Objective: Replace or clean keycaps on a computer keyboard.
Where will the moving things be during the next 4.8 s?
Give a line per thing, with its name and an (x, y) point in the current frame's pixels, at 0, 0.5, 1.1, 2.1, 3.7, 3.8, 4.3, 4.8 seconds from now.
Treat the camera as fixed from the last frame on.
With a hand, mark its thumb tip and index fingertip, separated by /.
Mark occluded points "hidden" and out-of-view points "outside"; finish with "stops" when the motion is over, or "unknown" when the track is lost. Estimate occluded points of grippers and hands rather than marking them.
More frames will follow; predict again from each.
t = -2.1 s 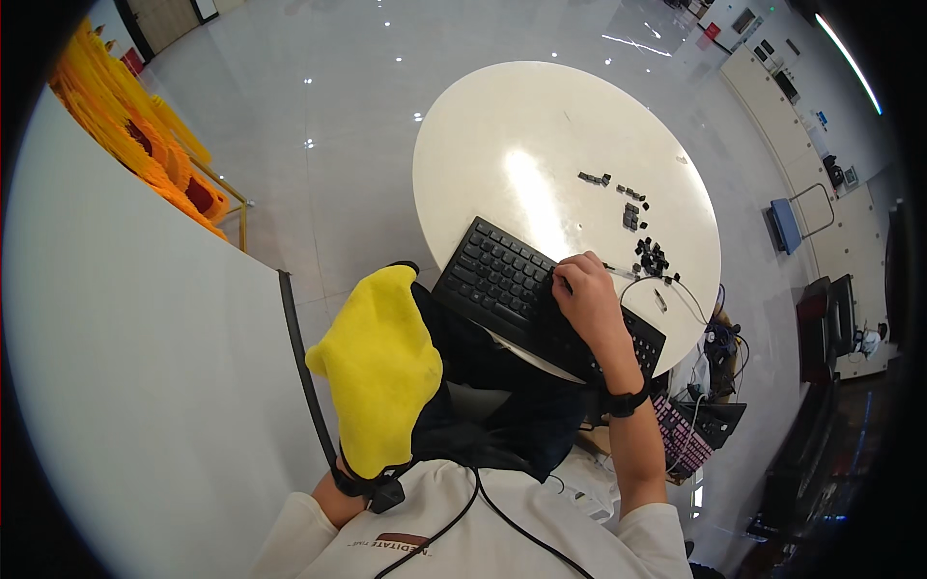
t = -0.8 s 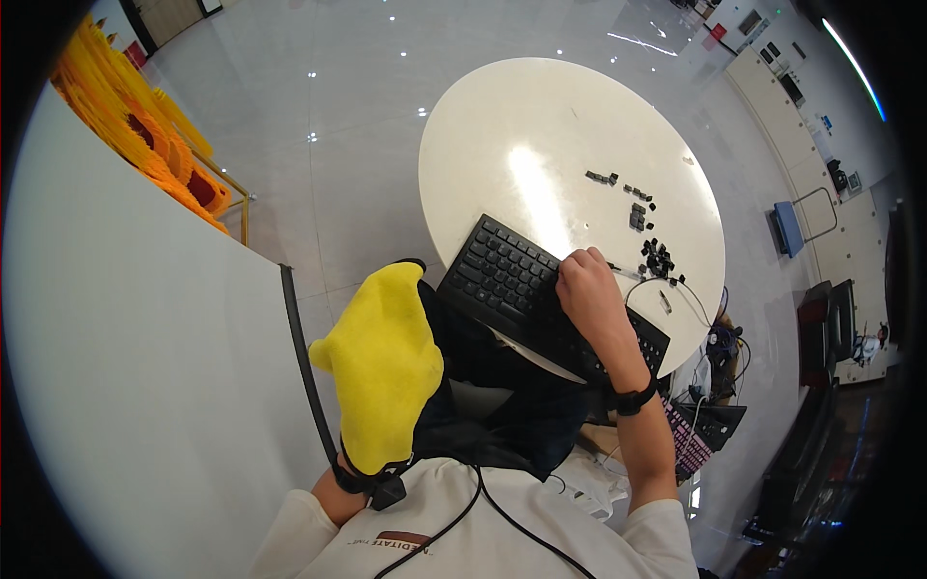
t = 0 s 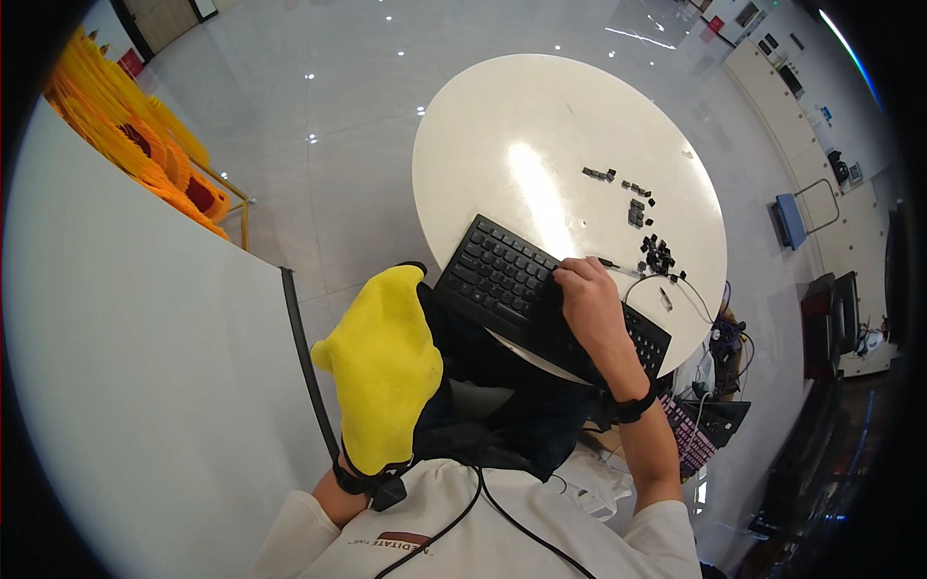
black keycap: (585, 171) (585, 171) (585, 171) (585, 171) (585, 171) (585, 171) (567, 183) (468, 421)
right hand: (566, 284)/(557, 275) (563, 276)/(560, 268) (563, 275)/(562, 267) (564, 276)/(560, 272) (596, 183)/(595, 166) (592, 178)/(590, 164) (569, 186)/(568, 181) (459, 426)/(464, 409)

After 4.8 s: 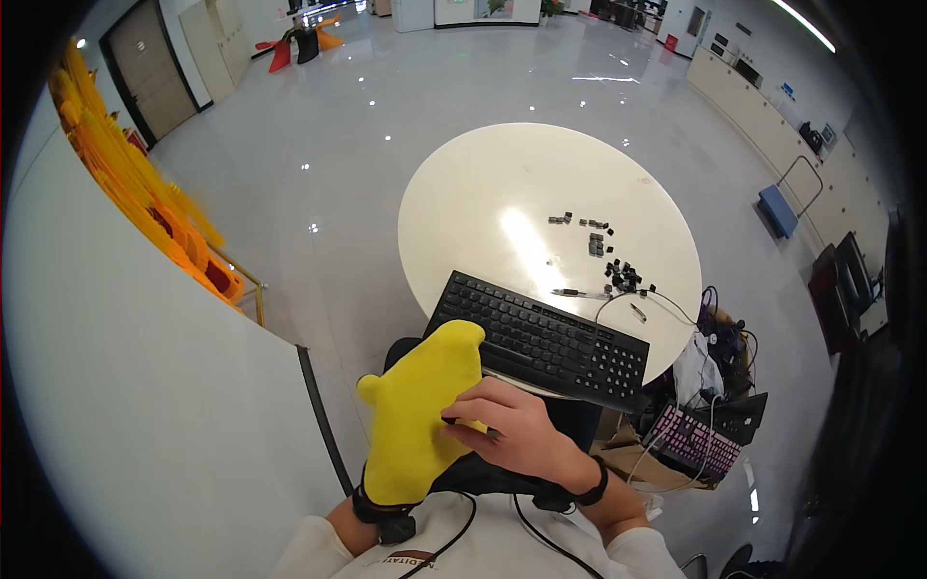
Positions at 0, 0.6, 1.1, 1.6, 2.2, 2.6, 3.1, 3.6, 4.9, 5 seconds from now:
black keycap: (449, 420) (451, 421) (447, 422) (451, 423) (454, 424) hidden hidden hidden (434, 441) (434, 441)
left hand: (437, 390)/(455, 350) (435, 389)/(458, 358) (425, 382)/(452, 354) (427, 385)/(455, 359) (445, 390)/(458, 356) (439, 391)/(457, 360) (442, 387)/(459, 358) (432, 395)/(450, 367) (424, 408)/(439, 379) (424, 409)/(440, 381)
right hand: (447, 431)/(446, 412) (455, 437)/(452, 423) (451, 442)/(448, 428) (449, 442)/(452, 428) (451, 436)/(456, 423) (442, 436)/(451, 425) (450, 410)/(459, 400) (428, 464)/(433, 453) (431, 451)/(439, 444) (431, 453)/(439, 445)

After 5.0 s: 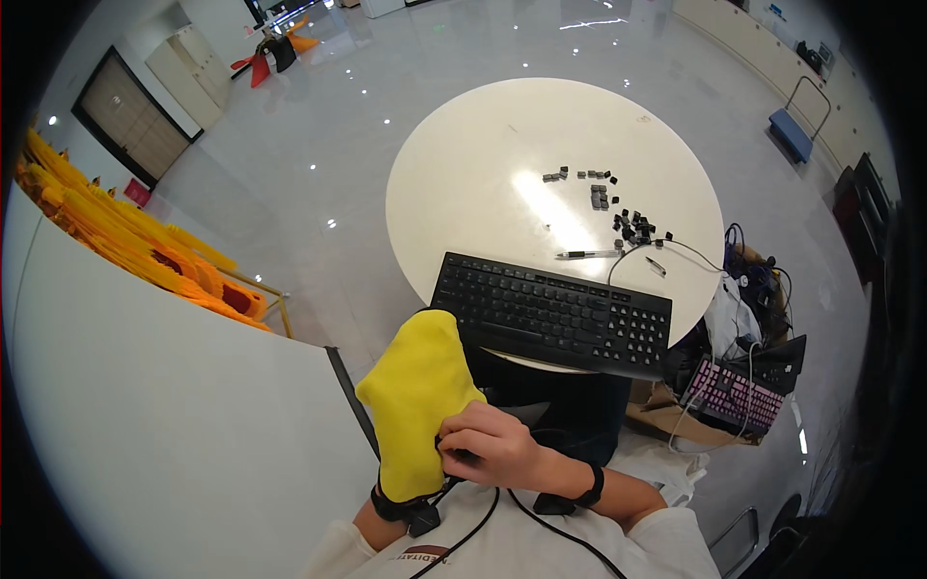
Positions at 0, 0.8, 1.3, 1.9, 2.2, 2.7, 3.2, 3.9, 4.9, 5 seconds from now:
black keycap: (439, 440) (440, 434) hidden hidden hidden (433, 444) (428, 418) (432, 422) (469, 389) (513, 338)
left hand: (429, 406)/(446, 373) (429, 406)/(444, 373) (423, 387)/(435, 353) (414, 388)/(430, 349) (421, 385)/(428, 353) (430, 408)/(438, 374) (416, 395)/(418, 361) (441, 421)/(436, 383) (460, 380)/(448, 343) (448, 376)/(436, 343)
right hand: (442, 450)/(447, 442) (443, 443)/(447, 434) (445, 442)/(443, 426) (444, 445)/(438, 416) (441, 445)/(438, 414) (438, 454)/(443, 429) (430, 426)/(437, 408) (436, 432)/(437, 414) (479, 394)/(477, 386) (517, 345)/(516, 338)

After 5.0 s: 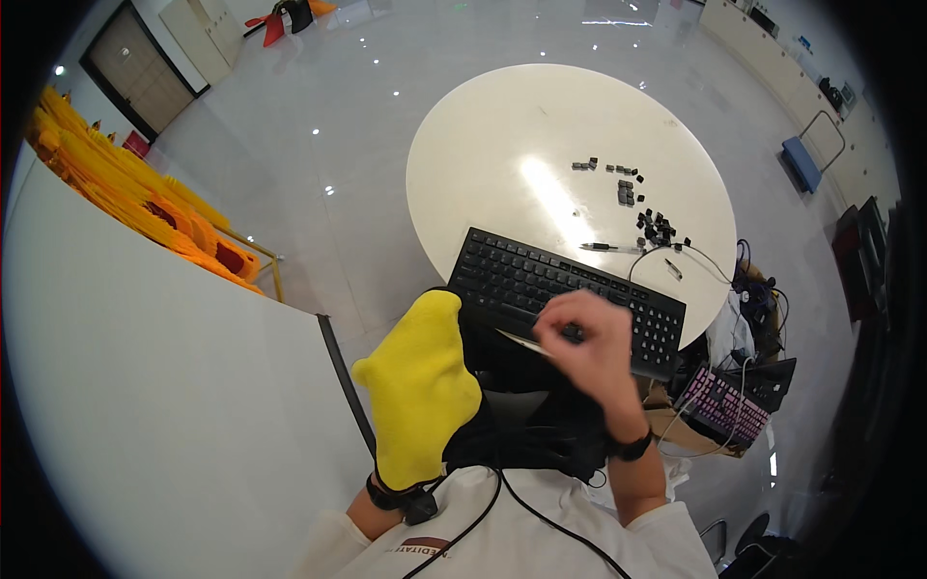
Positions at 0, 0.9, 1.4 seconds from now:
black keycap: (537, 324) (567, 268) (566, 269)
left hand: (468, 358)/(462, 322) (442, 356)/(443, 325) (432, 356)/(434, 320)
right hand: (540, 332)/(542, 325) (574, 274)/(571, 266) (574, 274)/(570, 266)

